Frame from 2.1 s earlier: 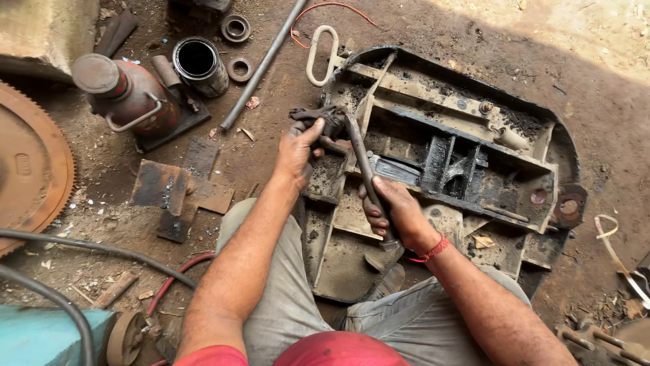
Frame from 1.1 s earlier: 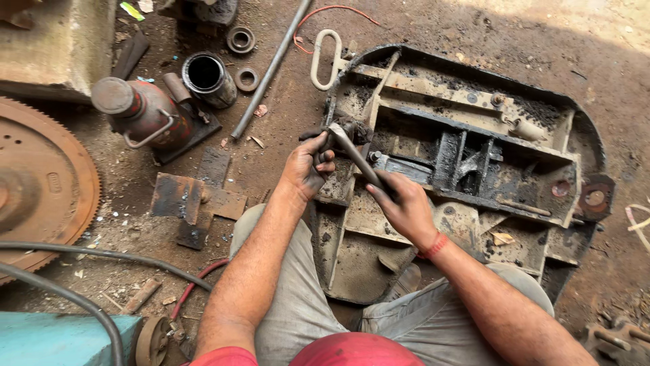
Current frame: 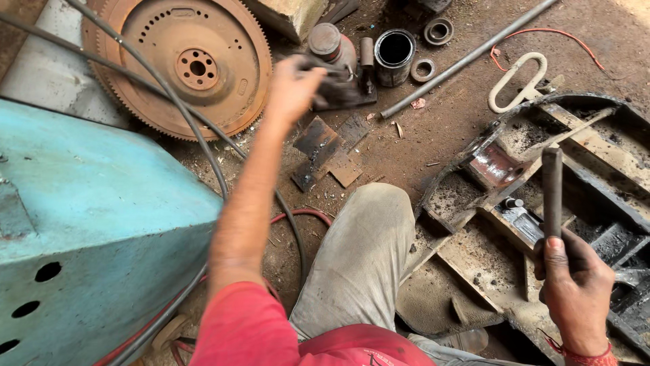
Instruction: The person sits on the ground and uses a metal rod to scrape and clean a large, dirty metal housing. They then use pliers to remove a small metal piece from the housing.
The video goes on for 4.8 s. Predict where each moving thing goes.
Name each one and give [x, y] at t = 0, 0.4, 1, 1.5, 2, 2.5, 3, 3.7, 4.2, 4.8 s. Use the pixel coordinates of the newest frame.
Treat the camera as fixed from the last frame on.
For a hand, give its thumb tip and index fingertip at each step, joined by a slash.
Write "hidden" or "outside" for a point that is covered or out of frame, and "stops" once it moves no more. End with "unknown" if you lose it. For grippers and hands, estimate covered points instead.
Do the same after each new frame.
short steel rod: [552, 208] [547, 208] [491, 196] [523, 358] outside outside stops
dark greasy rag: [327, 84] [293, 97] hidden hidden hidden hidden hidden hidden hidden hidden
left hand: [321, 71]/[322, 69] [337, 112]/[332, 107] [450, 266]/[450, 257] [449, 257]/[448, 250] [447, 262]/[447, 256] [451, 257]/[449, 254] [478, 271]/[480, 262] [465, 263]/[465, 260] [458, 267]/[461, 265] [484, 284]/[493, 278]
right hand: [549, 242]/[549, 229] [545, 235]/[540, 226] [506, 208]/[494, 195] outside/[634, 243] outside outside [489, 295]/[494, 287] [467, 276]/[471, 273] [469, 276]/[475, 266] [472, 273]/[478, 265]

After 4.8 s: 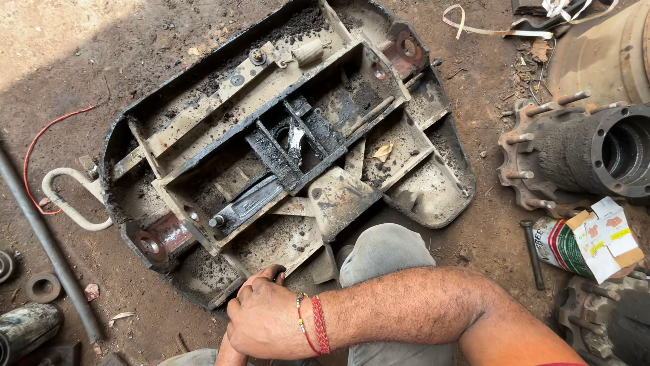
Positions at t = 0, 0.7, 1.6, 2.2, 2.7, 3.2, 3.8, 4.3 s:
left hand: [290, 280]/[289, 263] [274, 296]/[276, 302] outside outside outside outside [445, 292]/[428, 283] [403, 359]/[397, 338]
right hand: [256, 340]/[253, 323] [260, 336]/[254, 319] outside outside outside outside outside outside

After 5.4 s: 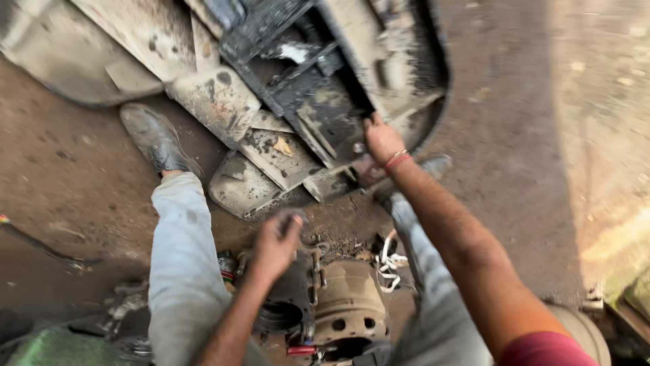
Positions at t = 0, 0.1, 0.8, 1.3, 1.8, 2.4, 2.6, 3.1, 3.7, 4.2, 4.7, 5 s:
small dark coil spring: hidden hidden [351, 111] [349, 113] [351, 113] [349, 123] [350, 124] [349, 126] hidden hidden hidden hidden
left hand: [301, 219]/[305, 218] [306, 230]/[307, 226] [294, 227]/[300, 231] [288, 219]/[292, 221] [342, 128]/[339, 120] [332, 132]/[337, 133] [337, 128]/[344, 135] [333, 131]/[333, 130] [308, 149]/[312, 141] [296, 160]/[292, 160] [320, 154]/[309, 153] [316, 156]/[305, 158]
right hand: [364, 125]/[362, 117] [360, 117]/[358, 113] [358, 110]/[354, 100] [357, 117]/[355, 99] [356, 116]/[351, 96] [354, 119]/[355, 107] [354, 120]/[355, 108] [357, 124]/[353, 111] [379, 166]/[383, 153] [385, 257]/[383, 266] [336, 264]/[332, 263] [318, 352]/[327, 344]

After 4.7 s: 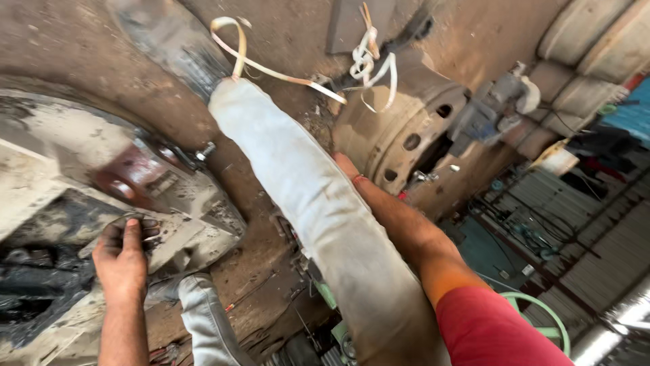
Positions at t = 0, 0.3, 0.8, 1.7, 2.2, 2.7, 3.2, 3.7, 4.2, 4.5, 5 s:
red-handled pliers: [404, 192] [404, 192] [394, 204] [316, 212] [209, 223] [213, 210] [207, 209] [210, 206] [182, 199] [106, 174] [87, 192]
small dark coil spring: hidden hidden hidden hidden hidden [84, 151] [96, 147] [93, 127] [61, 154] [67, 141] [52, 173]
left hand: [135, 224]/[138, 227] [131, 246]/[137, 249] [41, 214]/[36, 218] [127, 248]/[132, 243] [81, 166]/[73, 167] [99, 157]/[84, 150] [107, 149]/[99, 148] [65, 131]/[80, 120] [44, 144]/[56, 146] [57, 134]/[57, 137] [62, 143]/[63, 140]
right hand: [314, 162]/[316, 157] [403, 195]/[405, 178] [399, 195]/[401, 189] [380, 114]/[384, 107] [185, 229]/[193, 218] [201, 228]/[204, 215] [197, 227]/[197, 213] [199, 224]/[202, 211] [181, 220]/[181, 200] [119, 194]/[122, 178] [90, 212]/[109, 199]

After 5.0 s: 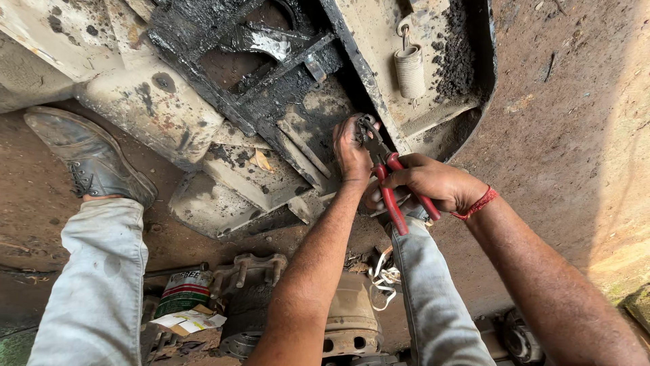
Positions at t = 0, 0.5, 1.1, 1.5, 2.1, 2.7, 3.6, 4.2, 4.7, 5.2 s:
red-handled pliers: [390, 174] [391, 170] [367, 169] [349, 154] [339, 142] [336, 141] [341, 135] [303, 168] [386, 249] [365, 217]
small dark coil spring: [366, 123] [368, 123] [362, 124] [353, 115] [347, 109] [344, 107] [336, 108] hidden hidden [351, 145]
left hand: [373, 123]/[367, 118] [376, 122]/[365, 118] [369, 149]/[370, 164] [353, 135]/[348, 139] [345, 129]/[322, 127] [340, 126]/[331, 124] [338, 116]/[333, 122] [286, 139]/[300, 134] [368, 137]/[357, 124] [367, 140]/[343, 115]
right hand: [384, 181]/[377, 184] [382, 178]/[377, 181] [364, 187]/[376, 181] [347, 176]/[358, 169] [337, 166]/[348, 160] [336, 167]/[343, 157] [348, 158]/[345, 155] [297, 183]/[299, 179] [371, 252]/[367, 240] [355, 228]/[358, 228]

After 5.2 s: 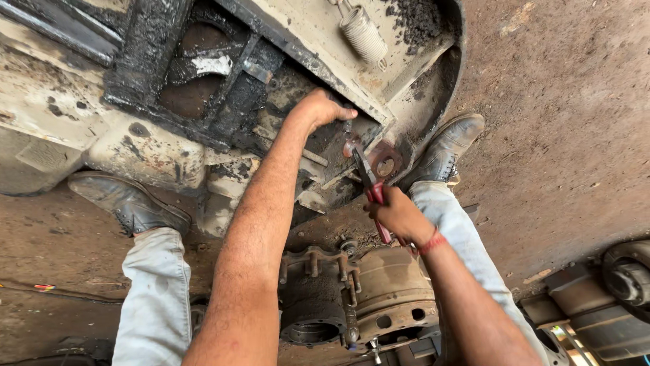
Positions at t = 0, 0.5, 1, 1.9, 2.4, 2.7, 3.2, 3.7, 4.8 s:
red-handled pliers: [375, 193] [365, 192] [354, 189] [381, 169] stops
small dark coil spring: [346, 125] [351, 125] [346, 107] [356, 122] [359, 125] stops
left hand: [358, 115]/[332, 97] [357, 113]/[332, 100] [354, 115]/[326, 98] [367, 118]/[334, 95] [370, 114]/[349, 102] stops
right hand: [366, 206]/[371, 205] [360, 205]/[363, 201] [346, 200]/[339, 194] [399, 182]/[404, 158] [394, 184]/[403, 175] [388, 185]/[396, 181] [387, 184]/[395, 180] [388, 187]/[396, 177] [387, 181]/[399, 173]

